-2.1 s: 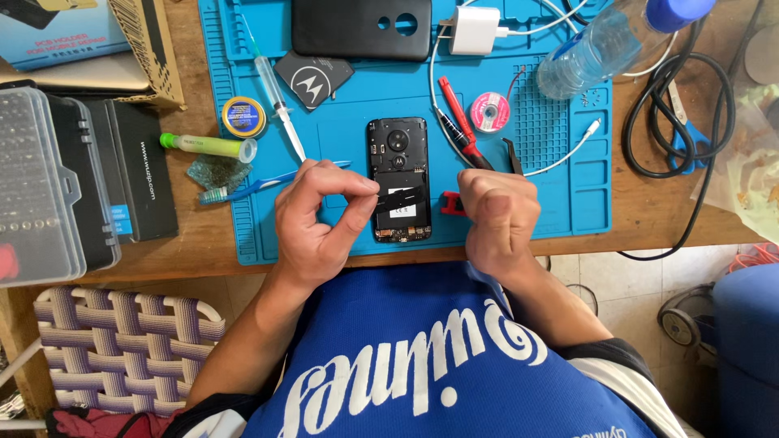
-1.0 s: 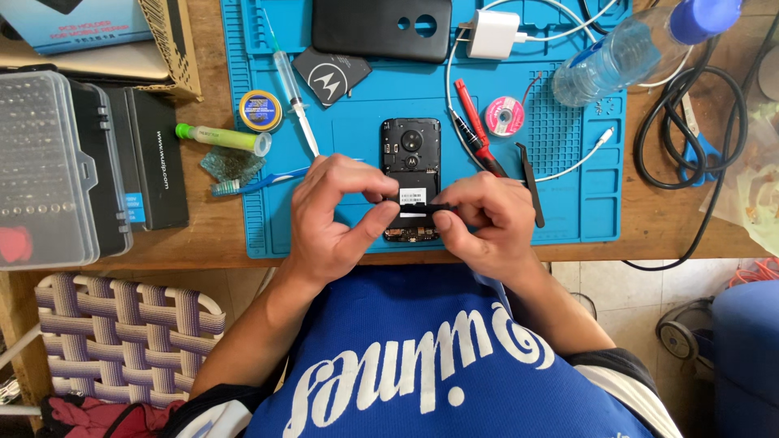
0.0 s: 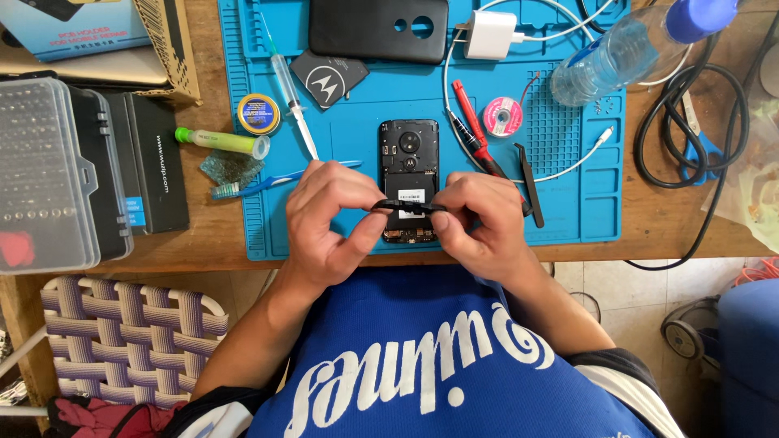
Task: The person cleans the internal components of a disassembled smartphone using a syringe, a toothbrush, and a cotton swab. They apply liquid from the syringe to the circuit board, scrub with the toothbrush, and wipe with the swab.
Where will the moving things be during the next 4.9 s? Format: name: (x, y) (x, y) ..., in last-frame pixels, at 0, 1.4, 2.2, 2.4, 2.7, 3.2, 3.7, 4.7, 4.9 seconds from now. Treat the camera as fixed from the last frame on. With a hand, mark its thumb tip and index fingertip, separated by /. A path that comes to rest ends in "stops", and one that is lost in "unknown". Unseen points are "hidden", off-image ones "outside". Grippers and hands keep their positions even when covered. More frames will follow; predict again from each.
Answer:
narrow black plastic phone cover piece: (409, 207) (415, 211) (412, 210) (419, 208) (419, 208) (419, 211) (421, 213) (411, 222) (412, 222)
left hand: (386, 213)/(389, 208) (399, 218)/(397, 203) (387, 209)/(393, 203) (397, 212)/(398, 202) (396, 208)/(393, 206) (407, 218)/(399, 212) (401, 213)/(395, 215) (408, 221)/(409, 212) (410, 220)/(410, 210)
right hand: (433, 205)/(435, 215) (442, 205)/(428, 189) (415, 217)/(417, 213) (427, 206)/(425, 216) (428, 211)/(423, 220) (429, 205)/(427, 212) (414, 220)/(417, 212) (412, 223)/(414, 222) (413, 225)/(415, 223)

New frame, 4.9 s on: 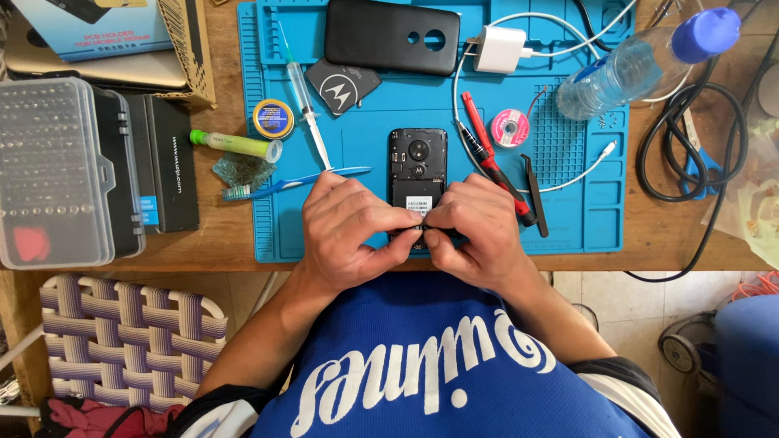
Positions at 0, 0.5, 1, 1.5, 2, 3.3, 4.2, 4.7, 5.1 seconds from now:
narrow black plastic phone cover piece: (422, 227) (421, 230) (421, 231) (421, 227) (423, 229) hidden (403, 225) (403, 230) (403, 240)
left hand: (421, 225)/(421, 216) (413, 224)/(414, 215) (412, 230)/(412, 217) (411, 231)/(415, 219) (417, 232)/(417, 220) (427, 249)/(436, 244) (389, 204)/(389, 193) (390, 210)/(398, 184) (387, 212)/(404, 199)
right hand: (424, 230)/(424, 228) (429, 239)/(418, 227) (429, 239)/(413, 223) (432, 230)/(416, 219) (439, 232)/(420, 220) (426, 235)/(422, 235) (429, 256)/(421, 236) (418, 269)/(419, 238) (408, 276)/(413, 244)

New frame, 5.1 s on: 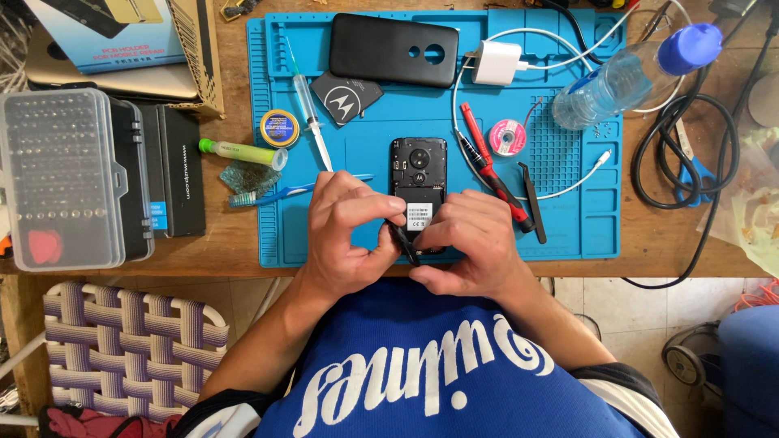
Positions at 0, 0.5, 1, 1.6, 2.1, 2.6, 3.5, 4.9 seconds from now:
narrow black plastic phone cover piece: (404, 242) (414, 236) (437, 219) (427, 222) (433, 228) (421, 215) (426, 254) (351, 285)
clear syringe with green needle hub: (312, 118) (312, 118) (312, 118) (312, 118) (312, 118) (312, 118) (312, 118) (295, 130)
left hand: (388, 216)/(405, 203) (398, 220)/(400, 205) (423, 230)/(408, 206) (417, 221)/(414, 219) (416, 236)/(423, 236) (406, 220)/(400, 206) (447, 302)/(433, 209) (371, 327)/(349, 243)
right hand: (409, 277)/(414, 247) (413, 247)/(413, 227) (444, 214)/(440, 215) (426, 220)/(407, 221) (422, 226)/(418, 230) (438, 212)/(435, 215) (438, 211)/(434, 240) (324, 183)/(332, 183)

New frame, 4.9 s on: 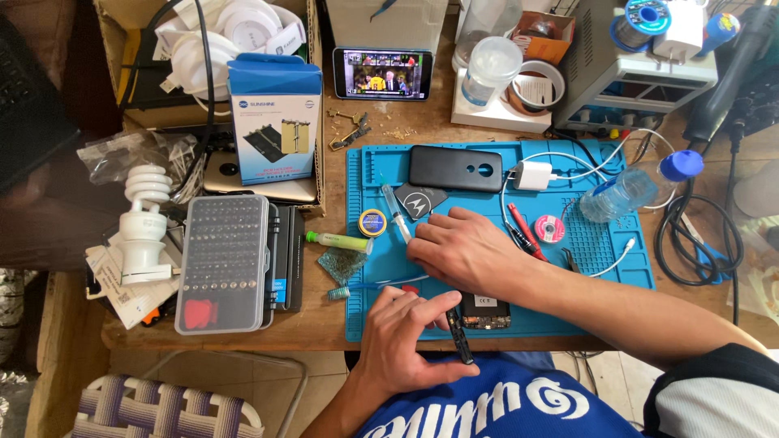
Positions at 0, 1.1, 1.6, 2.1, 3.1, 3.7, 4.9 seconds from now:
narrow black plastic phone cover piece: (458, 333) (492, 278) (500, 284) (488, 280) (491, 272) (489, 276) (497, 290)
clear syringe with green needle hub: (398, 217) (546, 262) (533, 265) (524, 265) (625, 285) (617, 290) (605, 299)
left hand: (478, 371)/(454, 298) (481, 317)/(503, 250) (484, 328)/(515, 256) (468, 319)/(511, 251) (511, 308)/(487, 235) (510, 327)/(485, 235) (513, 342)/(496, 245)
right hand: (416, 257)/(423, 256) (573, 332)/(565, 290) (544, 351)/(525, 271) (525, 332)/(519, 268) (737, 330)/(620, 294) (739, 294)/(613, 300) (711, 285)/(612, 317)

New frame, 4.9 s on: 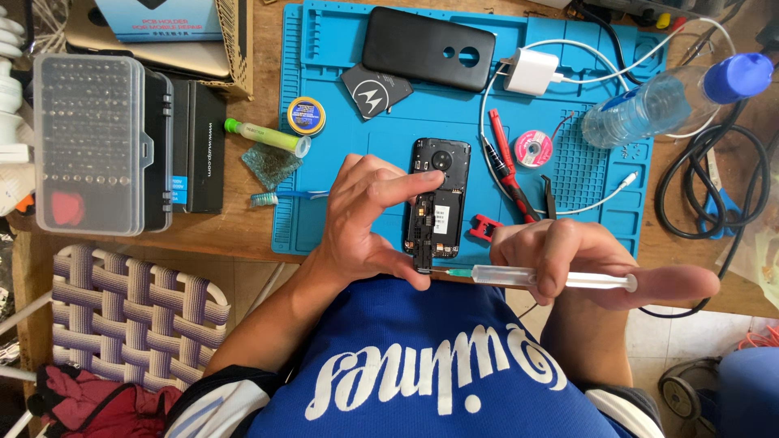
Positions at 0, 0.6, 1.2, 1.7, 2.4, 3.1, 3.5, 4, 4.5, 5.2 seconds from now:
clear syringe with green needle hub: (539, 277) (538, 279) (538, 277) (550, 276) (541, 275) (545, 274) (550, 272) (542, 271) (555, 270) (554, 267)
left hand: (426, 297)/(437, 172) (423, 291)/(430, 183) (425, 291)/(429, 184) (419, 293)/(424, 180) (425, 292)/(427, 183) (431, 294)/(433, 186) (426, 294)/(425, 186) (437, 296)/(435, 190) (432, 298)/(431, 189) (439, 298)/(440, 192)
right hand: (699, 284)/(549, 293) (707, 278)/(547, 290) (704, 273)/(547, 289) (715, 276)/(560, 290) (708, 274)/(546, 286) (707, 278)/(553, 287) (718, 279)/(554, 284) (711, 282)/(546, 282) (721, 280)/(565, 283) (718, 281)/(562, 280)

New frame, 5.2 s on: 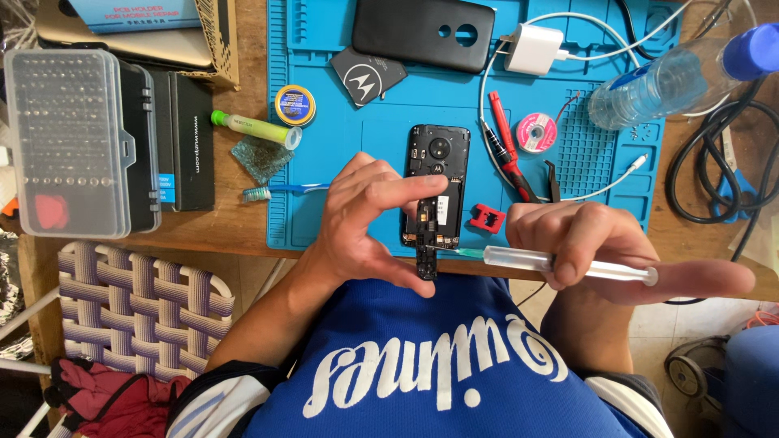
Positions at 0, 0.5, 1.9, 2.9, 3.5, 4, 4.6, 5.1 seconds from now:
narrow black plastic phone cover piece: (426, 238) (429, 240) (424, 243) (434, 252) (434, 252) (428, 249) (427, 243) (391, 224)
clear syringe with green needle hub: (555, 264) (557, 263) (563, 256) (559, 256) (565, 251) (571, 245) (561, 264) (561, 199)
left hand: (435, 295)/(435, 184) (439, 294)/(437, 188) (430, 299)/(436, 191) (438, 307)/(449, 200) (436, 307)/(450, 203) (430, 306)/(443, 200) (429, 299)/(440, 191) (397, 281)/(395, 166)
right hand: (735, 281)/(564, 277) (737, 284)/(566, 276) (744, 280)/(574, 269) (745, 287)/(565, 268) (745, 284)/(568, 263) (757, 285)/(580, 258) (749, 280)/(565, 278) (702, 282)/(568, 211)

